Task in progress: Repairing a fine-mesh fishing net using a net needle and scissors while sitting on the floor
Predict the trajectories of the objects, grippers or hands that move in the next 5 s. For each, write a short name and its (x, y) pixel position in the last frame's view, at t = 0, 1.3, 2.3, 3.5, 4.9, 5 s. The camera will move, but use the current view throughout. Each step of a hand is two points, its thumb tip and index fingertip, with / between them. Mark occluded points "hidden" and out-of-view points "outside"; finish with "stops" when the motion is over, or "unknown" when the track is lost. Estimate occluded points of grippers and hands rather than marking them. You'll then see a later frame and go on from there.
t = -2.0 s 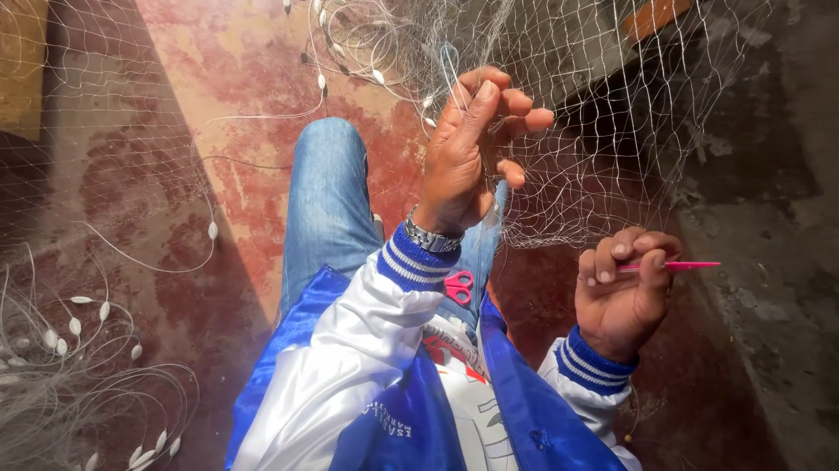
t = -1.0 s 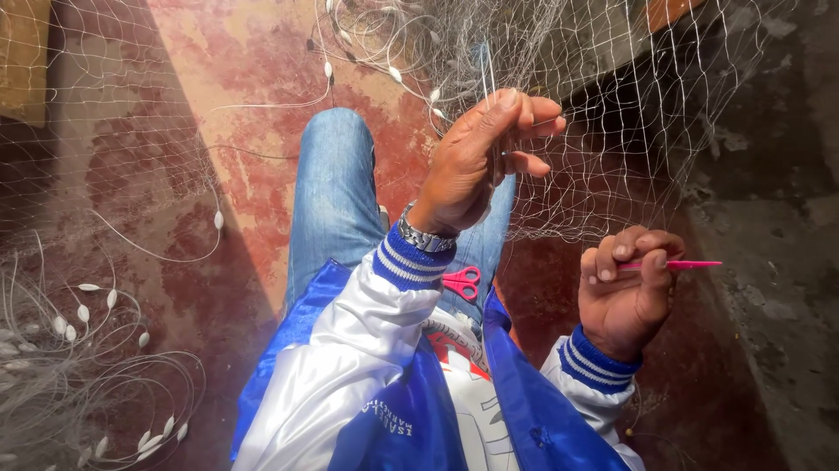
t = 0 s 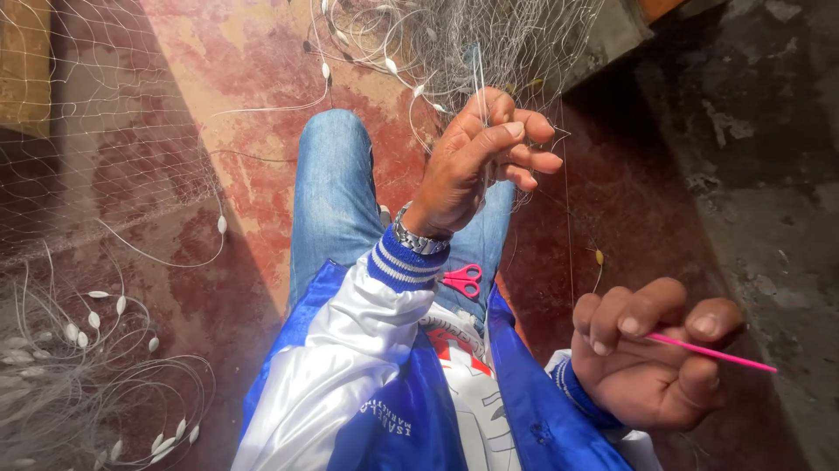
pink net needle: (701, 351) (656, 322) (610, 171) (640, 95) (477, 131) (499, 140)
fine-mesh fishing net with floats: (505, 65) (480, 83) (448, 59) (429, 42) (435, 40) (436, 39)
left hand: (519, 128)/(503, 125) (484, 132)/(469, 130) (480, 125)/(462, 114) (455, 78)/(441, 104) (483, 91)/(469, 114) (489, 92)/(470, 110)
right hand: (708, 363)/(691, 337) (661, 343)/(652, 321) (644, 208)/(629, 157) (615, 82)/(612, 67) (472, 135)/(476, 97) (494, 138)/(498, 120)

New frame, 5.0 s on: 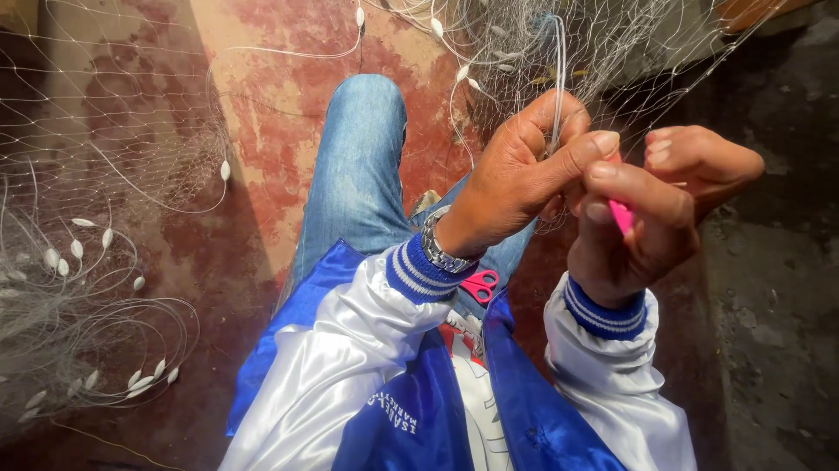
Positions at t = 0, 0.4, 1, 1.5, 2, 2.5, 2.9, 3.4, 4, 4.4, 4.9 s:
pink net needle: (620, 215) (805, 252) (681, 247) (681, 282) (647, 201) (605, 88) (710, 193) (758, 264) (692, 275) (705, 250) (702, 291)
fine-mesh fishing net with floats: (564, 63) (550, 61) (553, 68) (563, 70) (550, 22) outside outside (729, 4) (722, 19) (730, 3) (708, 35)
left hand: (608, 141)/(571, 150) (570, 140)/(545, 135) (575, 156)/(550, 145) (587, 160)/(561, 151) (550, 127)/(515, 124) (472, 75)/(444, 84) (540, 73)/(500, 71) (573, 69)/(562, 62) (502, 94)/(516, 92) (457, 164)/(476, 147) (463, 157)/(454, 150)
right hand: (620, 217)/(619, 185) (761, 238)/(745, 215) (649, 219)/(643, 209) (643, 232)/(622, 235) (605, 187)/(594, 159) (565, 93)/(563, 107) (690, 187)/(673, 197) (751, 258)/(709, 256) (680, 272)/(646, 256) (682, 257)/(649, 243) (688, 293)/(647, 301)

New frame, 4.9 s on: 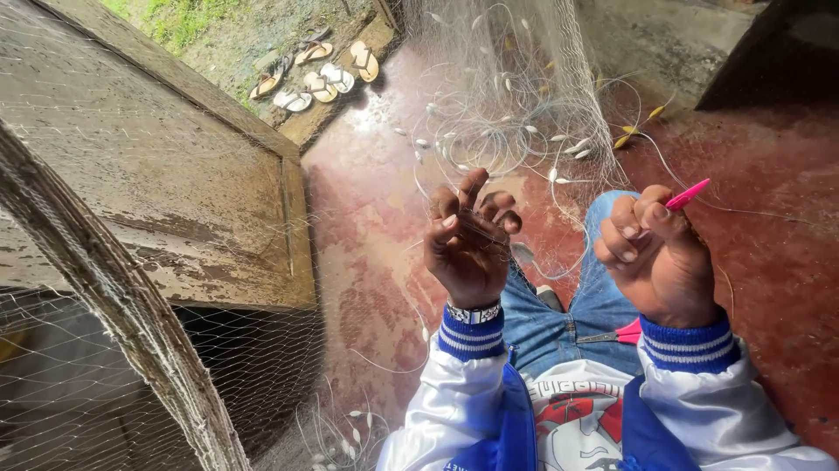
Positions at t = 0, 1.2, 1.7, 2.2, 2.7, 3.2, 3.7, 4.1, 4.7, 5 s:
pink net needle: (676, 201) (680, 205) (605, 181) (495, 191) (516, 172) (625, 175) (552, 218) (525, 176) (612, 149) (680, 161)
fine-mesh fishing net with floats: (511, 111) (518, 111) (501, 115) (508, 104) (517, 84) (510, 92) (508, 91) (508, 91) (485, 102) (466, 116)
left hand: (456, 222)/(456, 222) (459, 221)/(461, 217) (462, 237)/(465, 231) (441, 229)/(444, 224) (475, 225)/(476, 219) (484, 205)/(486, 203) (469, 205)/(465, 201) (480, 202)/(471, 198) (508, 188)/(489, 196) (508, 190)/(494, 200)
right hand: (654, 209)/(656, 233) (658, 212)/(660, 235) (611, 190)/(607, 178) (515, 195)/(510, 193) (529, 174)/(522, 158) (627, 186)/(627, 182) (550, 226)/(533, 228) (535, 179)/(526, 177) (605, 153)/(590, 154) (717, 169)/(695, 160)

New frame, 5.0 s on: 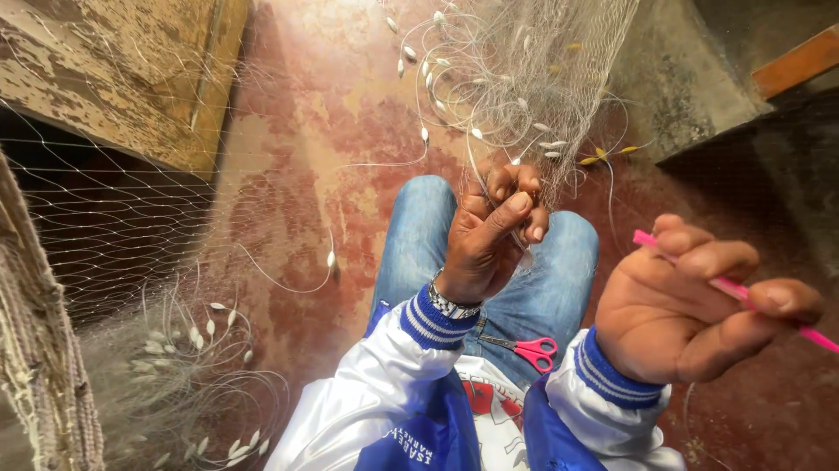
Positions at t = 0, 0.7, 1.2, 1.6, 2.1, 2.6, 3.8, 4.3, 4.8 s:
pink net needle: (734, 289) (612, 371) (614, 381) (656, 380) (666, 407) (664, 430) (636, 254) (794, 353) (526, 370)
fine-mesh fishing net with floats: (524, 85) (513, 95) (510, 92) (495, 89) (505, 92) (506, 94) (519, 91) (506, 95) (524, 109)
left hand: (522, 202)/(498, 202) (511, 201)/(492, 203) (546, 215)/(501, 215) (514, 185)/(482, 188) (531, 206)/(490, 201) (559, 214)/(514, 205) (539, 194)/(510, 192) (530, 194)/(485, 186) (530, 192)/(490, 203)
right hand: (769, 321)/(752, 299) (594, 369)/(572, 346) (625, 413)/(601, 360) (658, 400)/(646, 356) (673, 428)/(656, 390) (658, 438)/(640, 407) (643, 266)/(655, 249) (790, 352)/(782, 346) (509, 377)/(505, 343)

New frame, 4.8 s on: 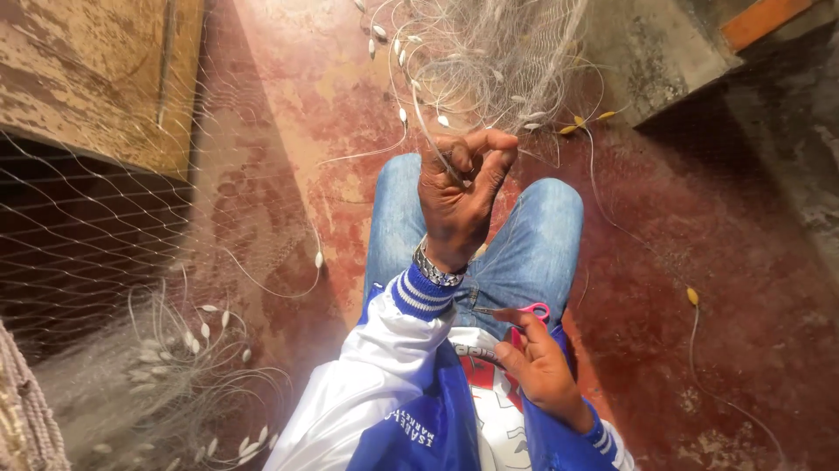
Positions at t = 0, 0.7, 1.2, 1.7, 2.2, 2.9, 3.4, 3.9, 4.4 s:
pink net needle: (516, 338) (507, 217) (570, 293) (624, 280) (559, 217) (676, 288) (664, 283) stops
fine-mesh fishing net with floats: (492, 72) (554, 76) (573, 88) (543, 87) (550, 99) (608, 115) (601, 112) (592, 107) (595, 103)
left hand: (504, 157)/(466, 171) (456, 154)/(448, 147) (471, 156)/(464, 150) (435, 171)/(423, 171) (464, 178)/(451, 174) (547, 192)/(568, 179) (498, 166)/(516, 181) (532, 177)/(545, 161) (526, 175)/(538, 188)
right hand: (501, 345)/(495, 314) (493, 221)/(482, 220) (545, 287)/(542, 285) (598, 271)/(597, 244) (541, 223)/(530, 238) (658, 288)/(637, 300) (644, 282)/(627, 295) stops

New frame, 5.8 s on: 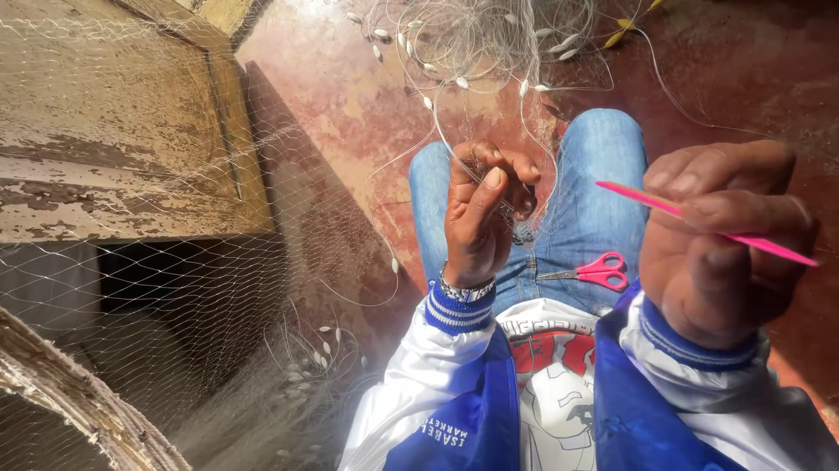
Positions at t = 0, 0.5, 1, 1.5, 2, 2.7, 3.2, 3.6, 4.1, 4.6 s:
pink net needle: (705, 222) (672, 224) (643, 226) (526, 160) (534, 157) (658, 186) (585, 190) (716, 129) (764, 139) (770, 169)
fine-mesh fishing net with floats: (492, 46) (480, 47) (477, 45) (474, 55) (474, 56) (475, 55) (472, 56) (467, 61) stops
left hand: (501, 175)/(495, 163) (511, 155)/(470, 156) (462, 146)/(459, 160) (479, 163)/(475, 177) (485, 164)/(485, 179) (503, 172)/(493, 167) (505, 170)/(492, 163) (516, 170)/(500, 158) (526, 164)/(497, 156) (521, 154)/(493, 154)

